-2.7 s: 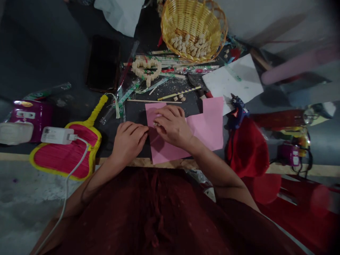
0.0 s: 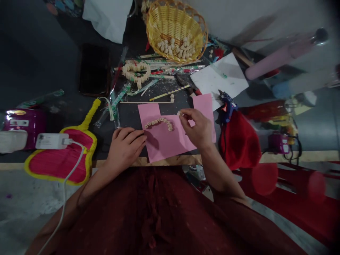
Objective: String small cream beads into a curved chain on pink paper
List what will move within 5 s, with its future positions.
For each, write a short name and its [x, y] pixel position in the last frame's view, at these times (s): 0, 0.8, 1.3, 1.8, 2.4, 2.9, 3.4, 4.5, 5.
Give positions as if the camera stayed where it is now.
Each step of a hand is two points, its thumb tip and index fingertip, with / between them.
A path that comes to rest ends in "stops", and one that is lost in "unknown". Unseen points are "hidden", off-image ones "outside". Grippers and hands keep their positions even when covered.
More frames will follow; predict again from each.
small cream bead: [179, 113] [223, 56] [217, 42] hidden hidden hidden hidden hidden hidden
small cream bead: [172, 100] [172, 100] [172, 100] [172, 100] [172, 100] [172, 100] [172, 100] [158, 129] [149, 133]
left hand: [144, 141]/[147, 139] [141, 129]/[147, 125] [176, 68]/[175, 79] [143, 87]/[137, 67] [143, 145]/[147, 143] [142, 145]/[147, 143] stops
right hand: [182, 117]/[179, 113] [216, 58]/[224, 56] [221, 36]/[221, 41] [192, 117]/[189, 114] [151, 133]/[149, 134] [150, 133]/[148, 132] [150, 132]/[150, 132] [159, 128]/[158, 127] [150, 134]/[150, 131]

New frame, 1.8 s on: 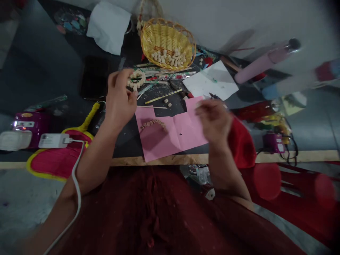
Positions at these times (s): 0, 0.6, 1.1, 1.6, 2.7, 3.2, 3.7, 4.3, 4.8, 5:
small cream bead: [169, 105] [169, 105] [169, 105] [169, 105] [153, 129] [145, 133] [144, 133] [144, 133] hidden hidden
small cream bead: [166, 101] [166, 101] [166, 101] [166, 101] [166, 101] [166, 101] [166, 101] [167, 116] [147, 136] [146, 136]
left hand: [138, 91]/[132, 74] [139, 145]/[143, 143] [138, 145]/[143, 143] [138, 145]/[143, 143] [138, 144]/[142, 142] [138, 144]/[141, 142] [140, 144]/[142, 141] [140, 144]/[142, 141] [137, 144]/[141, 142] [137, 144]/[141, 142]
right hand: [182, 116]/[180, 113] [147, 133]/[145, 134] [146, 133]/[144, 133] [145, 132]/[146, 133] [154, 128]/[153, 127] [146, 134]/[146, 132] [166, 109]/[167, 107] [168, 118]/[163, 114] [147, 138]/[147, 137] [147, 137]/[147, 137]

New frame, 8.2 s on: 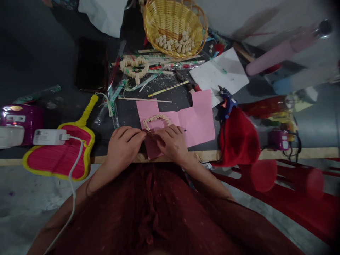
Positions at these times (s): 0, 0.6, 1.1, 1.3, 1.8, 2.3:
right hand: [155, 137]/[154, 134] [154, 136]/[153, 133] [155, 135]/[154, 132] [155, 136]/[153, 133] [156, 137]/[152, 132] [190, 115]/[185, 111]

